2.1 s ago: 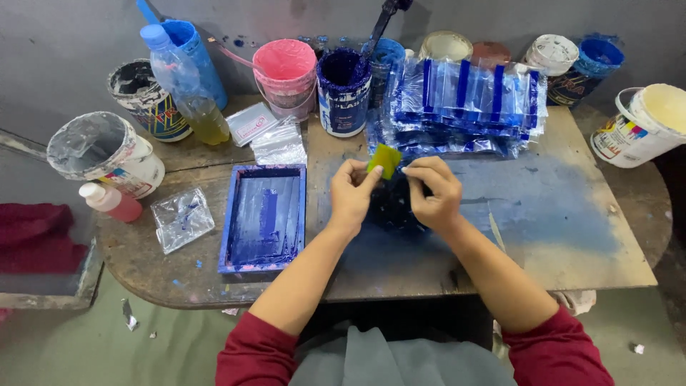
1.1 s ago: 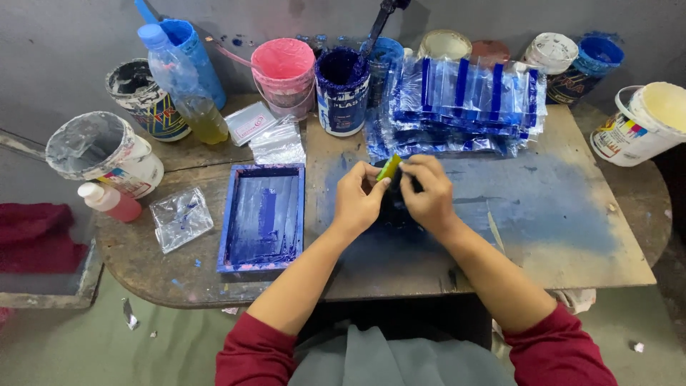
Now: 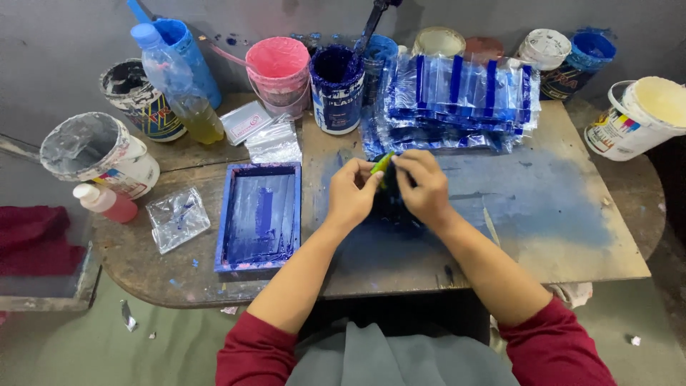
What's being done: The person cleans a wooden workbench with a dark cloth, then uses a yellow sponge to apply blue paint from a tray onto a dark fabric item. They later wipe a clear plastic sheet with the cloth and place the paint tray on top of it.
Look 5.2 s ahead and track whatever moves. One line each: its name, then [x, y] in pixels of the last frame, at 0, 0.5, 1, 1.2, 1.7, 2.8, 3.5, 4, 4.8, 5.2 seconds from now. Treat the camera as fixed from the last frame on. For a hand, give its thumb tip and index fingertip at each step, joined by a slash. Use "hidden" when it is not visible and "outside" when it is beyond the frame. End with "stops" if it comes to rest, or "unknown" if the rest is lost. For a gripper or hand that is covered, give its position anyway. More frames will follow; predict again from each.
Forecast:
yellow sponge squeegee: [382, 165] [372, 156] [373, 155] [378, 172] [374, 179] [367, 161] [374, 171] [376, 166] [377, 170] [376, 164]
left hand: [380, 172]/[375, 169] [361, 160]/[360, 156] [369, 162]/[362, 157] [365, 174]/[371, 179] [366, 177]/[362, 166] [355, 162]/[349, 148] [363, 165]/[360, 156] [375, 171]/[371, 160] stops
right hand: [395, 162]/[391, 159] [378, 186]/[373, 184] [412, 161]/[407, 158] [419, 158]/[416, 152] [403, 168]/[396, 161] [403, 173]/[399, 152] [407, 163]/[407, 159] [385, 173]/[377, 168] [398, 164]/[395, 158] [384, 176]/[381, 172]

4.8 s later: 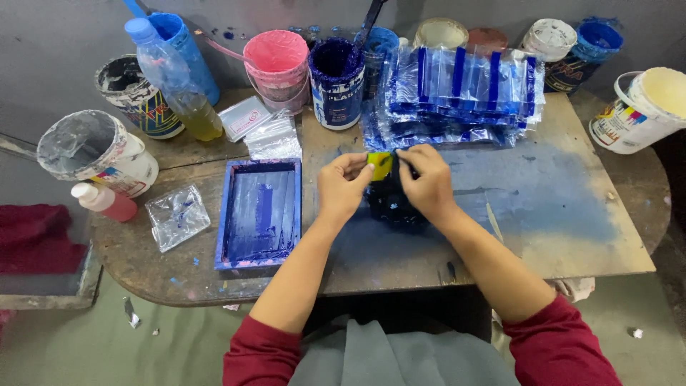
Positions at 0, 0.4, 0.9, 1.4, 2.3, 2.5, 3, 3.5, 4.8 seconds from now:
yellow sponge squeegee: [378, 165] [378, 159] [388, 158] [396, 163] [390, 166] [390, 165] [392, 166] [333, 178] hidden
dark cloth: [394, 197] [393, 199] [396, 196] [402, 197] [400, 195] [402, 194] [399, 199] [397, 198] [185, 243]
left hand: [371, 165]/[366, 154] [373, 165]/[368, 155] [383, 168]/[380, 158] [388, 175]/[389, 165] [385, 172]/[384, 164] [381, 168]/[376, 160] [380, 169]/[378, 160] [324, 192]/[327, 191] [175, 274]/[140, 255]
right hand: [401, 158]/[397, 153] [386, 171]/[383, 167] [398, 161]/[403, 142] [410, 155]/[416, 148] [408, 155]/[413, 156] [415, 150]/[421, 151] [408, 158]/[409, 156] [393, 206]/[389, 167] [171, 215]/[157, 201]

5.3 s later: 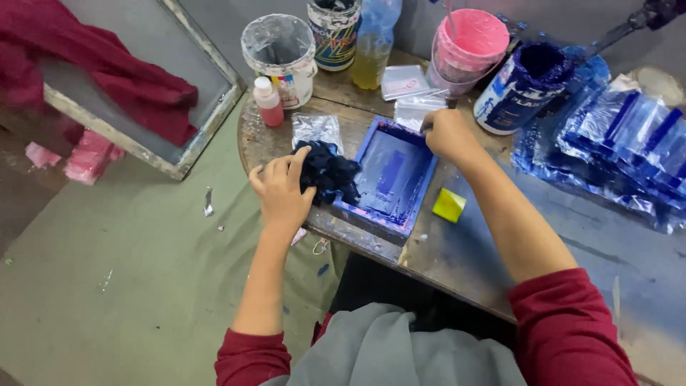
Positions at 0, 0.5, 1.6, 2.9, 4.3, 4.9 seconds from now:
dark cloth: [326, 173] [305, 157] [314, 161] stops
clear plastic sheet: hidden hidden [448, 103] [545, 135] [579, 228] [594, 234]
left hand: [307, 186]/[307, 149] [308, 183]/[299, 162] [406, 138]/[416, 77] [412, 96]/[424, 83] [490, 254]/[489, 233] [492, 228]/[496, 198]
right hand: [429, 131]/[421, 128] [441, 127]/[435, 122] [467, 99]/[462, 98] [535, 143]/[532, 150] [601, 268]/[604, 247] [619, 283]/[619, 248]

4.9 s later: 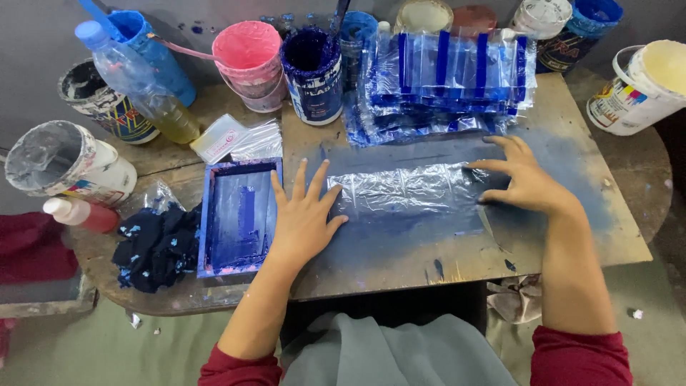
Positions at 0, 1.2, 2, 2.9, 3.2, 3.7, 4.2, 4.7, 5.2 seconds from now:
dark cloth: [159, 248] [159, 248] [165, 145] [420, 165] [417, 187] [405, 185] [412, 178] [438, 172] [466, 171]
clear plastic sheet: [403, 190] [375, 219] [375, 219] [387, 183] [402, 186] [419, 183] stops
left hand: [347, 217]/[338, 187] [172, 276]/[99, 261] [127, 291]/[59, 269] [369, 223]/[368, 209] [371, 220]/[367, 211] [375, 204]/[376, 196] [374, 206]/[377, 179] stops
right hand: [477, 200]/[466, 169] [205, 248]/[166, 223] [191, 163]/[170, 132] [424, 179]/[422, 148] [427, 191]/[414, 175] [409, 206]/[412, 189] [414, 178]/[399, 167] [436, 162]/[423, 158] [458, 182]/[445, 180]

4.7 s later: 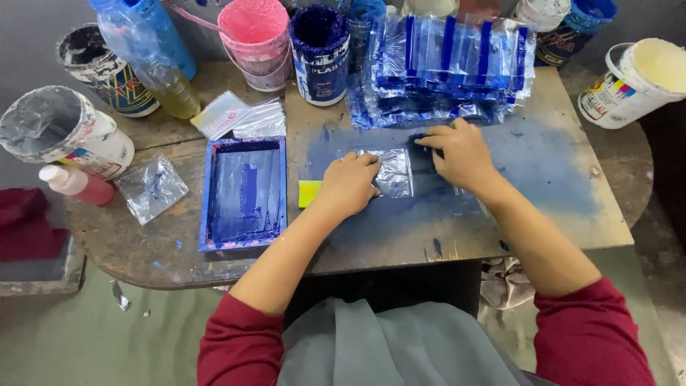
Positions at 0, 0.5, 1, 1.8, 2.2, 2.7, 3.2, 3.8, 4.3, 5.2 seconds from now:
dark cloth: [437, 159] [464, 159] [436, 177] [466, 174] [528, 166] [538, 160] [548, 161] [411, 164] [494, 158] [530, 172]
left hand: [375, 191]/[378, 165] [375, 191]/[379, 166] [374, 192]/[378, 166] [374, 192]/[376, 165] [376, 193]/[376, 164] [375, 191]/[377, 164] [375, 191]/[379, 164] [366, 195]/[358, 149] [369, 195]/[356, 161] [487, 175]/[495, 148]
right hand: [435, 149]/[423, 145] [456, 169]/[443, 167] [428, 190]/[413, 191] [459, 187]/[442, 184] [520, 172]/[500, 159] [522, 165]/[502, 157] [530, 169]/[509, 160] [397, 178]/[376, 174] [482, 162]/[464, 148] [494, 181]/[501, 158]

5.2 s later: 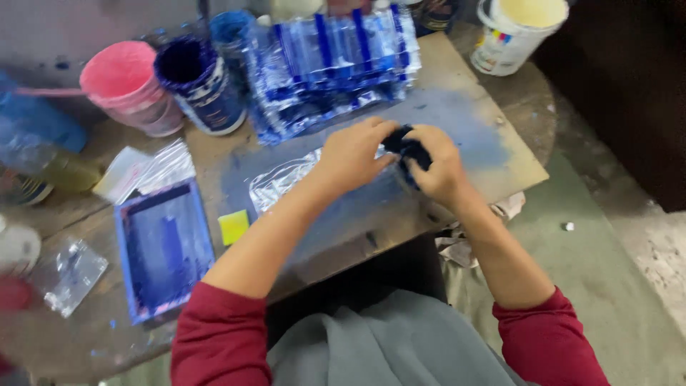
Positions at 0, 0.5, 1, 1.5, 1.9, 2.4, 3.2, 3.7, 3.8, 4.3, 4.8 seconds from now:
dark cloth: [408, 151] [500, 83] [499, 87] [483, 90] stops
blue rectangular paint tray frame: [165, 250] [165, 250] [165, 250] [165, 250] [165, 250] [167, 250] [225, 218] [280, 193] [280, 193] [357, 169] [385, 153]
left hand: [393, 158]/[392, 130] [427, 114]/[437, 98] [383, 137]/[389, 119] [171, 219]/[165, 200] [106, 297]/[101, 278] [152, 327]/[98, 302] [219, 300]/[168, 278] [271, 263]/[238, 237] [271, 264]/[237, 237] [337, 240]/[326, 207] [368, 219]/[355, 196]
right hand: [407, 159]/[404, 137] [497, 78]/[496, 69] [454, 103]/[453, 87] [292, 175]/[276, 168] [216, 200]/[209, 198] [204, 176]/[197, 176] [270, 135]/[240, 124] [316, 123]/[294, 112] [317, 124]/[295, 114] [384, 99]/[370, 95] [399, 91]/[387, 83]

